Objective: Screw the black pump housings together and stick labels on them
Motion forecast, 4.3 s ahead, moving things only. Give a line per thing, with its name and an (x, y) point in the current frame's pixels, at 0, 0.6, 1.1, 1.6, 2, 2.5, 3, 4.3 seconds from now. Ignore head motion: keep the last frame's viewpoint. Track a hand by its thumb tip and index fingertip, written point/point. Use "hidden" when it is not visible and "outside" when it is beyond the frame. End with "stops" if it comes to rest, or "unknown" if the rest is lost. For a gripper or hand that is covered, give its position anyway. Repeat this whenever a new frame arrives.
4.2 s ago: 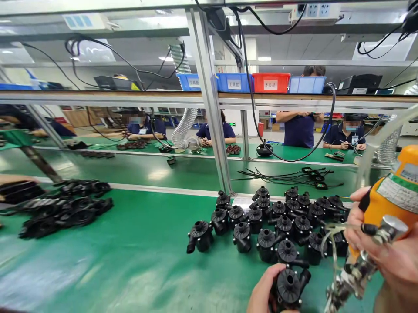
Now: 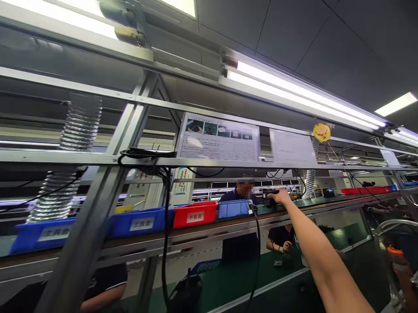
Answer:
right hand: (270, 191)/(274, 192) (262, 198)/(266, 196) unknown

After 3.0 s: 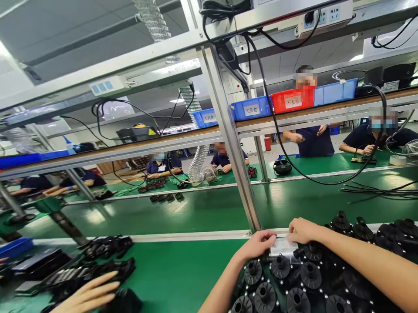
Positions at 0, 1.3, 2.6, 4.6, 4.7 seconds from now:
sheet of silver labels: (283, 247) (279, 240) (278, 239) (282, 236) (282, 236)
small silver label: hidden hidden (275, 200) (368, 221) (405, 240)
left hand: (278, 241)/(277, 240) (275, 229)/(271, 220) (272, 222)/(271, 220) unknown
right hand: (286, 235)/(290, 233) (280, 225)/(278, 219) (279, 219)/(276, 207) (374, 273)/(359, 249) (406, 299)/(397, 267)

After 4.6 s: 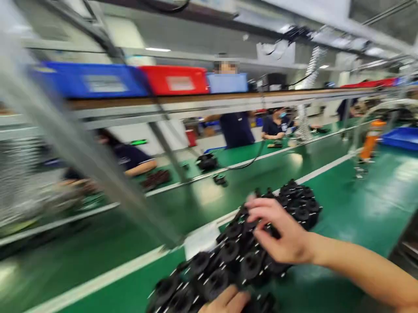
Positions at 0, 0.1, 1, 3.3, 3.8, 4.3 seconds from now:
black pump housing: hidden hidden hidden (250, 299) (262, 312) (270, 312)
small silver label: (251, 199) (272, 203) (257, 278) hidden (300, 218) hidden
right hand: (255, 237)/(240, 226) (273, 242)/(265, 224) outside/(272, 285) unknown

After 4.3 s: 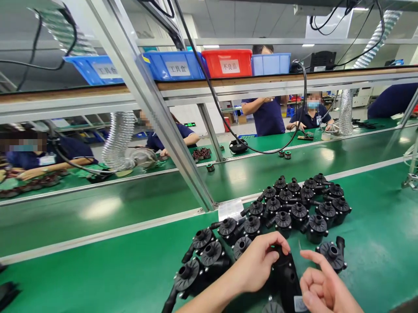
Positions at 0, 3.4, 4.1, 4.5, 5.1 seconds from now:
black pump housing: (287, 278) (391, 207) stops
small silver label: hidden (337, 275) (314, 283) (313, 279) (313, 278)
left hand: (276, 262)/(290, 257) (300, 245)/(304, 252) (299, 242)/(305, 249) stops

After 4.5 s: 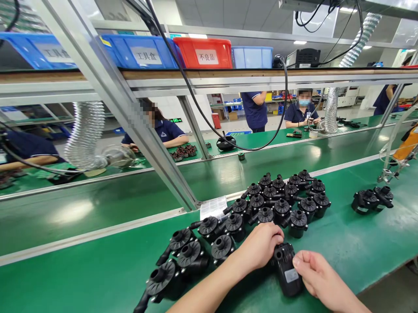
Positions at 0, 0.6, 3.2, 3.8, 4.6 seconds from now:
sheet of silver labels: (214, 209) (214, 209) (214, 209) (211, 214) (205, 214)
left hand: (280, 239)/(286, 246) (280, 238)/(286, 245) (179, 222)/(179, 221) (203, 219)/(203, 201) (202, 204)/(199, 204)
right hand: (293, 257)/(300, 273) (294, 255)/(300, 272) (266, 190)/(268, 188) (213, 200)/(213, 196) (210, 199)/(208, 198)

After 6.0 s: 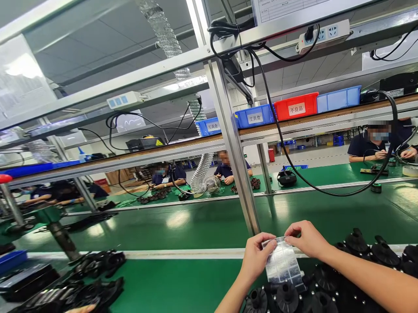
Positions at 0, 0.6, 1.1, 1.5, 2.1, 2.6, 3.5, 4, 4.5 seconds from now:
sheet of silver labels: (283, 263) (283, 263) (284, 258) (285, 262) (288, 268) (288, 265) stops
small silver label: hidden hidden hidden (280, 210) (269, 223) (280, 203) (369, 267) (343, 309) (340, 310)
small silver label: hidden hidden hidden hidden (279, 245) (299, 269) outside outside outside
left hand: (277, 242)/(277, 242) (278, 240)/(279, 240) (276, 238)/(274, 241) (279, 238)/(273, 248) (284, 255)/(282, 236) (280, 256)/(279, 229) outside outside outside
right hand: (287, 239)/(285, 242) (286, 236)/(286, 240) (290, 235)/(284, 217) (287, 238)/(281, 214) (287, 249)/(270, 225) (287, 239)/(277, 205) outside/(392, 288) outside outside

